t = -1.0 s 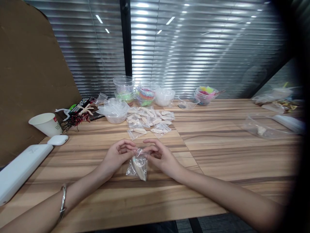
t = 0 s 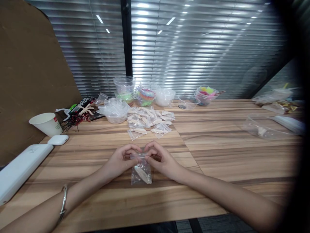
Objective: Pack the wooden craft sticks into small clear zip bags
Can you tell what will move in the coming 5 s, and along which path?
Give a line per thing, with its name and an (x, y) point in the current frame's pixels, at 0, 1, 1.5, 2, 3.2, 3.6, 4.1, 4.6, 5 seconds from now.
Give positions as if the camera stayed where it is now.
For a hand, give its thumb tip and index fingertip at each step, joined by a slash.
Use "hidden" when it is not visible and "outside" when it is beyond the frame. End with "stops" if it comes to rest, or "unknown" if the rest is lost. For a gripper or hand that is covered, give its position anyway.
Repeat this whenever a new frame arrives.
clear zip bag filled with wooden sticks: (141, 170) (140, 175) (142, 174) (142, 169) (143, 151) (139, 148) (137, 122) hidden hidden
small clear zip bag: hidden hidden hidden hidden hidden hidden hidden (105, 110) (138, 151)
left hand: (142, 160)/(141, 152) (142, 163)/(137, 156) (141, 159)/(138, 155) (140, 156)/(138, 159) (139, 153)/(138, 145) (136, 148)/(134, 155) (117, 129)/(121, 122) (103, 118)/(106, 113) (134, 147)/(131, 138)
right hand: (146, 158)/(145, 152) (144, 163)/(141, 156) (144, 162)/(141, 152) (147, 155)/(146, 148) (145, 157)/(148, 158) (144, 158)/(147, 165) (160, 127)/(156, 124) (156, 139)/(151, 132) (149, 155)/(146, 142)

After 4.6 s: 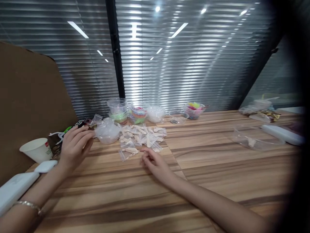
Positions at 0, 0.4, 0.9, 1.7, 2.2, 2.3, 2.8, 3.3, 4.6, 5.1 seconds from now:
small clear zip bag: (96, 133) (124, 174) (128, 179) (127, 193) (124, 184) (125, 185) (125, 186) (125, 188) (126, 193) (127, 193)
bundle of wooden craft sticks: (252, 142) (252, 142) (252, 142) (252, 142) (252, 142) (252, 142) (160, 126) (136, 155) (157, 173) (157, 173)
shallow clear plastic bowl: (253, 138) (253, 138) (253, 138) (253, 138) (253, 138) (253, 138) (164, 127) (138, 154) (180, 131) (217, 132)
left hand: (93, 141)/(97, 136) (121, 171)/(119, 160) (119, 174)/(127, 167) (128, 202)/(137, 177) (127, 191)/(130, 172) (129, 191)/(131, 172) (130, 192)/(133, 174) (131, 196)/(135, 178) (131, 203)/(138, 183) (131, 203)/(138, 184)
right hand: (145, 159)/(141, 152) (134, 179)/(134, 163) (134, 179)/(131, 166) (134, 195)/(129, 171) (194, 121)/(190, 116) unknown

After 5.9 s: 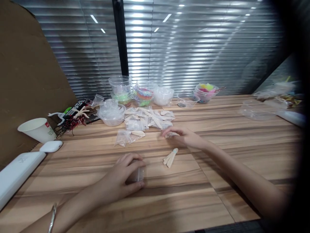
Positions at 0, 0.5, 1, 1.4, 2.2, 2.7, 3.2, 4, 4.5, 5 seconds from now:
small clear zip bag: (138, 175) (136, 171) (136, 169) (135, 168) (137, 170) (137, 172) (139, 170) (141, 176) (140, 178) (139, 175)
bundle of wooden craft sticks: (170, 158) (162, 155) (150, 164) (148, 164) (148, 166) (146, 172) (142, 165) (141, 174) (138, 178) (136, 177)
left hand: (142, 184)/(149, 165) (143, 182)/(148, 158) (144, 184)/(144, 155) (143, 182)/(144, 155) (144, 182)/(146, 156) (146, 183)/(148, 158) (145, 183)/(146, 154) (146, 190)/(148, 159) (147, 192)/(150, 159) (147, 187)/(147, 157)
right hand: (172, 138)/(163, 137) (168, 157)/(163, 154) (155, 165)/(150, 164) (153, 158)/(150, 159) (150, 165)/(153, 164) (150, 181)/(148, 170) (153, 159)/(146, 156) (152, 177)/(149, 177) (148, 181)/(147, 179) (146, 178)/(144, 177)

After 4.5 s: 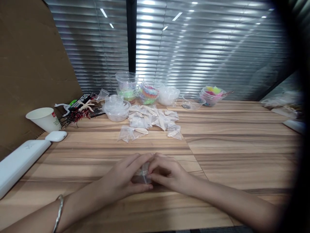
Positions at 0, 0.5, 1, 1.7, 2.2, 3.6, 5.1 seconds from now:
small clear zip bag: (143, 173) (142, 170) (140, 168) (138, 172) (146, 172) (146, 179) (145, 163)
bundle of wooden craft sticks: (143, 173) (142, 172) (140, 173) (139, 170) (145, 174) (145, 181) (145, 166)
left hand: (149, 188)/(154, 156) (149, 183)/(151, 154) (151, 181)/(149, 149) (144, 156)/(145, 148) (147, 168)/(147, 157) (148, 171)/(151, 168) (146, 159)/(145, 151)
right hand: (150, 177)/(149, 176) (148, 175)/(146, 174) (147, 170)/(145, 171) (149, 162)/(148, 160) (152, 157)/(149, 148) (152, 157)/(152, 159) (147, 177)/(146, 178)

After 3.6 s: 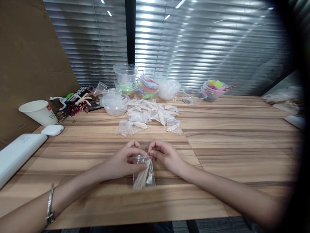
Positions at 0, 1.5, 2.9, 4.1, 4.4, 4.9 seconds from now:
small clear zip bag: (144, 172) (143, 157) (147, 171) (148, 176) (148, 177) (149, 179)
bundle of wooden craft sticks: (142, 174) (143, 160) (146, 173) (147, 179) (149, 180) (150, 182)
left hand: (146, 165)/(149, 161) (143, 153)/(143, 146) (148, 163)/(152, 162) (150, 166)/(156, 172) (149, 169)/(155, 173) (148, 171)/(156, 174)
right hand: (150, 151)/(150, 153) (144, 171)/(144, 171) (149, 150)/(147, 159) (149, 152)/(150, 163) stops

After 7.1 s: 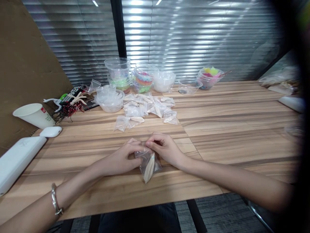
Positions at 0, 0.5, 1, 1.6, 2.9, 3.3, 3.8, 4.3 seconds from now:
small clear zip bag: (148, 164) (146, 151) (144, 145) (143, 145) (143, 159) (139, 157) (141, 160) (145, 161)
bundle of wooden craft sticks: (150, 168) (147, 154) (147, 148) (147, 148) (142, 163) (140, 160) (141, 164) (143, 165)
left hand: (145, 159)/(154, 154) (145, 151)/(149, 147) (143, 153)/(146, 144) (142, 148)/(144, 149) (140, 149)/(141, 136) (140, 149)/(139, 137) (142, 151)/(141, 138) (141, 150)/(142, 140)
right hand: (146, 142)/(147, 149) (151, 135)/(143, 136) (147, 154)/(141, 131) (148, 149)/(140, 133) (149, 148)/(151, 153) (147, 147)/(148, 149) (146, 150)/(148, 151) (148, 150)/(149, 151)

